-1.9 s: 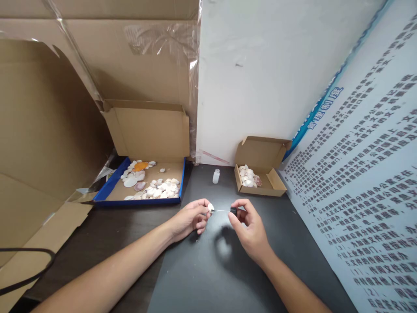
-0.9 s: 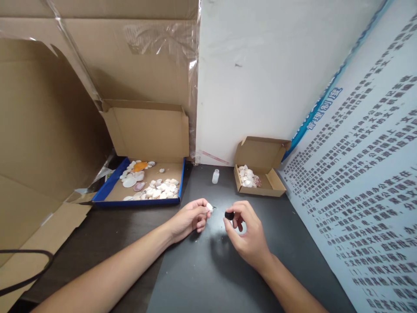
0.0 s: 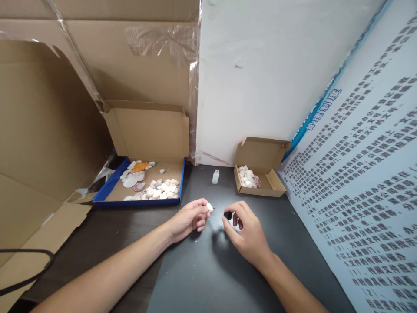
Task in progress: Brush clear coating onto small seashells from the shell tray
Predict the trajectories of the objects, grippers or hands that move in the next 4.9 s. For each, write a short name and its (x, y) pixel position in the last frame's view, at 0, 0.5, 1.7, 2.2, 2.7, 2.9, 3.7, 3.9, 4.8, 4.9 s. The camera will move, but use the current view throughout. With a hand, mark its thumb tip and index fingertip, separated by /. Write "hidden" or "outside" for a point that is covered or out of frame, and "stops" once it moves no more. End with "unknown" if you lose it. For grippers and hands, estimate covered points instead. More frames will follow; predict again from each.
small white seashell: (209, 207) (213, 211) (213, 215) (213, 212) (214, 215) (213, 214) (210, 206) (211, 207) (213, 212) (213, 212)
black cap with applicator brush: (226, 214) (229, 209) (213, 205) (213, 204) (212, 205) (212, 204) (233, 211) (233, 210) (234, 214) (234, 214)
left hand: (211, 210)/(208, 210) (213, 213)/(213, 214) (216, 218)/(217, 217) (216, 217)/(216, 216) (216, 219)/(214, 217) (216, 218)/(216, 217) (214, 209)/(211, 210) (214, 209)/(210, 211) (216, 212)/(210, 216) (216, 212)/(210, 215)

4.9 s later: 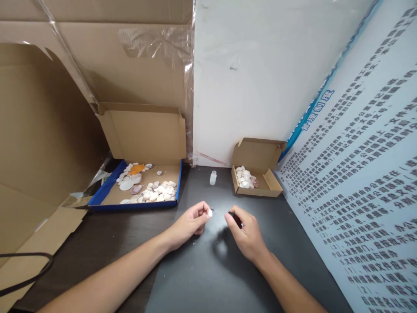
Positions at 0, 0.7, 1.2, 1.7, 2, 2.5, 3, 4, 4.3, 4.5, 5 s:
right hand: (227, 214)/(231, 225) (227, 215)/(227, 212) (229, 213)/(226, 209) (229, 214)/(227, 210) (228, 214)/(227, 210) (228, 211)/(226, 207) (228, 213)/(225, 208) (225, 218)/(220, 213) (228, 214)/(224, 208) stops

